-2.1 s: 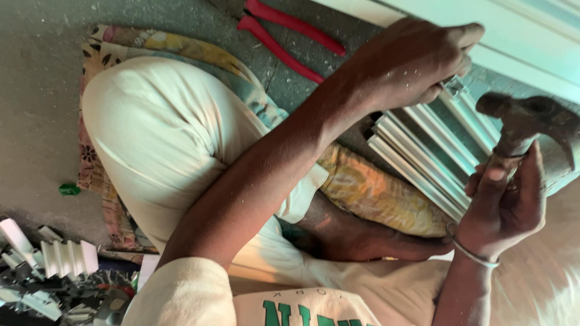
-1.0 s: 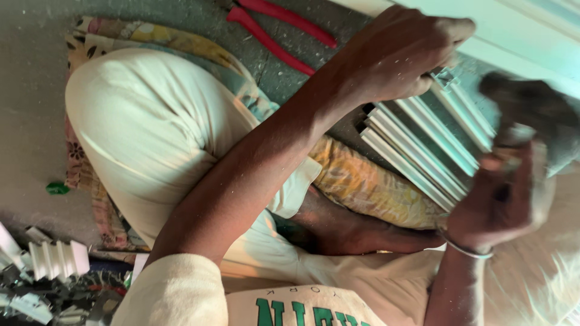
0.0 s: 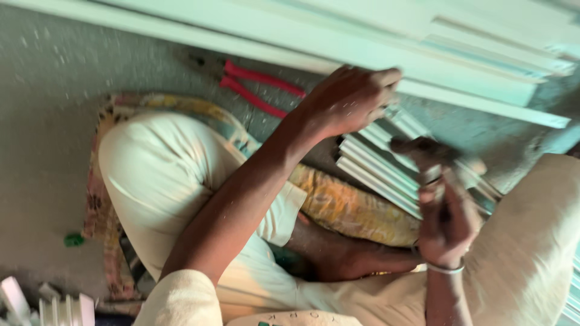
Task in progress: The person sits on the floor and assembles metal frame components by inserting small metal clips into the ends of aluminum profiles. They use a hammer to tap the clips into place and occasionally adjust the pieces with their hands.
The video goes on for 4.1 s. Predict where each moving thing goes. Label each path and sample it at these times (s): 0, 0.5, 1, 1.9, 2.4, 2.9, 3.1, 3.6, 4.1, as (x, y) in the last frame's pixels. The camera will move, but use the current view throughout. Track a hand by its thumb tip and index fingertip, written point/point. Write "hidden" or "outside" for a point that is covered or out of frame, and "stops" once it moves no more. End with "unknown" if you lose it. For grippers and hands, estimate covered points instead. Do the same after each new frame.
claw hammer with wooden handle: (433, 177) (367, 223) (354, 234) (333, 254) (333, 254) (333, 254) (333, 254) (325, 251) (330, 252)
small metal clip piece: (390, 109) (425, 54) (323, 160) (361, 153) (371, 159) stops
left hand: (380, 111)/(388, 107) (421, 70)/(430, 46) (330, 156)/(331, 128) (356, 162)/(362, 143) (363, 168)/(375, 153) (360, 167)/(368, 157) (360, 161)/(363, 158) (359, 153)/(363, 150) (360, 148)/(359, 152)
right hand: (427, 193)/(444, 177) (348, 236)/(342, 210) (364, 200)/(353, 182) (397, 231)/(395, 218) (364, 235)/(362, 223) (351, 243)/(353, 224) (345, 252)/(347, 231) (330, 266)/(328, 244) (318, 276)/(324, 246)

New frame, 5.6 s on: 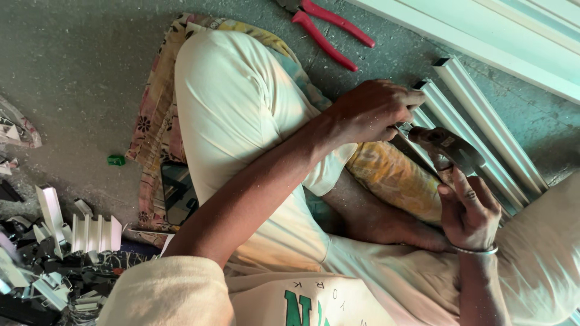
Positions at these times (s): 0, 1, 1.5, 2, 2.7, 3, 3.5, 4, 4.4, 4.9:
claw hammer with wooden handle: (449, 168) (447, 190) (364, 243) (402, 252) (402, 252) (402, 252) (402, 252) (402, 252) (402, 252) (412, 248)
small metal clip piece: (402, 129) (401, 131) (397, 96) (380, 112) (394, 128) (394, 128) (386, 100) (378, 95) (402, 106) (422, 119)
grooved aluminum profile: (428, 161) (428, 161) (428, 161) (428, 161) (491, 208) (483, 205) (479, 222) (463, 198) (461, 196) (437, 165)
left hand: (391, 129)/(399, 124) (389, 136)/(400, 125) (395, 104)/(401, 91) (371, 108)/(389, 98) (407, 137)/(406, 122) (412, 137)/(406, 122) (408, 134)/(398, 126) (414, 117)/(394, 117) (401, 119)/(408, 101) (413, 124)/(427, 111)
right hand: (444, 190)/(455, 170) (448, 204)/(457, 182) (348, 242)/(355, 231) (465, 184)/(482, 167) (434, 168)/(449, 163) (431, 169)/(449, 160) (446, 169)/(451, 161) (428, 175)/(446, 153) (445, 170)/(458, 151) (377, 243)/(382, 215)

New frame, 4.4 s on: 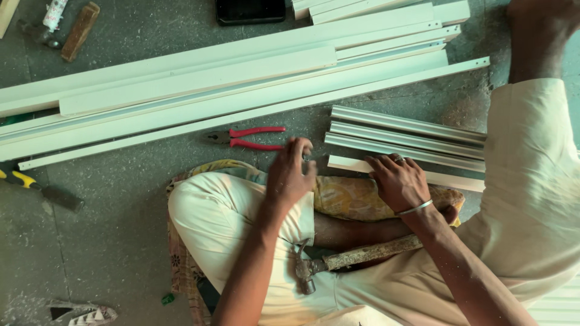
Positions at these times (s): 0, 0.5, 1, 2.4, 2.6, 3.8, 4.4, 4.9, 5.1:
claw hammer with wooden handle: (358, 255) (360, 250) (364, 236) (390, 170) (390, 164) (382, 157) (385, 159) (384, 171) (375, 163)
small metal clip piece: (305, 154) (320, 155) (323, 155) (322, 162) stops
grooved aluminum profile: (430, 177) (395, 165) stops
left hand: (312, 162)/(307, 149) (317, 162)/(318, 149) (319, 162)/(325, 151) (321, 170)/(319, 154) (323, 171)/(323, 159) (323, 169)/(324, 157) (322, 169)/(321, 162) stops
right hand: (373, 174)/(369, 156) (347, 260)/(343, 236) (357, 254)/(354, 238) (383, 180)/(396, 171) (384, 177)/(399, 170) (376, 172)/(393, 162) (375, 178)/(390, 159) (367, 178)/(369, 165) (367, 175)/(370, 164)

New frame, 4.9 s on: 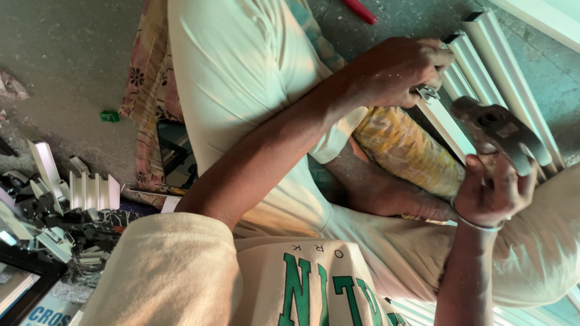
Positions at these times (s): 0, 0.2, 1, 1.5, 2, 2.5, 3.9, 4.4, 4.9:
claw hammer with wooden handle: (489, 154) (476, 134) (398, 195) (381, 201) (365, 206) stops
small metal clip piece: (426, 92) (425, 90) (458, 42) (433, 45) (461, 25) (455, 27) (465, 34) (459, 48) (460, 61)
grooved aluminum profile: (459, 91) (459, 91) (459, 91) (459, 91) (459, 91) (505, 160) (545, 181) (562, 191) outside
left hand: (414, 97)/(423, 86) (411, 100)/(419, 86) (462, 61)/(475, 39) (437, 56)/(448, 33) (461, 40)/(474, 10) (453, 39)/(464, 9) (463, 52)/(475, 24) (463, 64)/(470, 37) (456, 77)/(472, 58)
right hand: (471, 150)/(493, 139) (465, 144)/(483, 135) (375, 206)/(375, 181) (468, 118)/(480, 99) (478, 108)/(501, 97) (474, 88)/(492, 83) (472, 106)/(489, 93) (473, 100)/(485, 85) (497, 88)/(507, 91)

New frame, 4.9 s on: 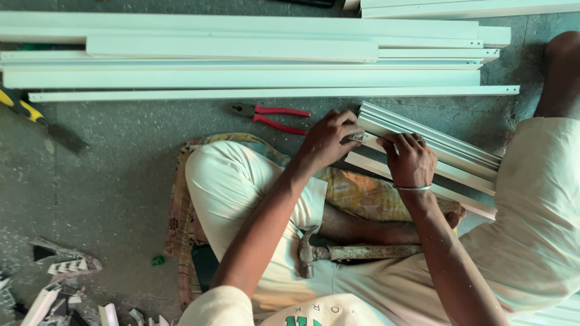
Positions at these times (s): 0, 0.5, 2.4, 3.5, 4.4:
claw hammer with wooden handle: (358, 253) (358, 253) hidden (403, 171) (397, 165)
small metal clip piece: (355, 137) (356, 137) (345, 148) (342, 142) (339, 141)
grooved aluminum profile: (444, 171) (417, 169) (362, 169) stops
left hand: (359, 145)/(361, 132) (356, 146)/(359, 132) (347, 158)/(353, 141) (341, 152)/(350, 136) (339, 151)/(346, 137)
right hand: (380, 141)/(385, 140) (370, 150)/(375, 139) (331, 170)/(328, 158) (398, 176)/(405, 167) (382, 166)/(383, 153)

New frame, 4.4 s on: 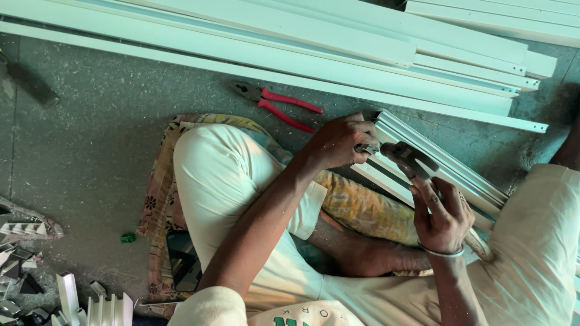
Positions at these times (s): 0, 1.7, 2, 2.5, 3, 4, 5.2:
claw hammer with wooden handle: (428, 190) (367, 266) stops
small metal clip piece: (367, 149) (370, 118) (375, 123) (374, 122) (376, 130) (391, 138) (386, 139)
grooved aluminum profile: (449, 177) (449, 177) (478, 205) (475, 199) (423, 161) (493, 204) (475, 200)
grooved aluminum profile: (451, 163) (451, 163) (451, 163) (483, 183) (425, 134) (474, 172) (474, 172)
left hand: (364, 159)/(375, 145) (368, 124)/(369, 108) (378, 129)/(379, 116) (376, 130)/(378, 115) (374, 138)/(375, 122) (389, 145)/(397, 133) (387, 149)/(392, 132)
right hand: (412, 189)/(419, 177) (390, 207)/(390, 193) (411, 164)/(424, 154) (409, 163)/(417, 143) (407, 167)/(408, 145) (418, 162)/(418, 147) (409, 162)/(411, 145)

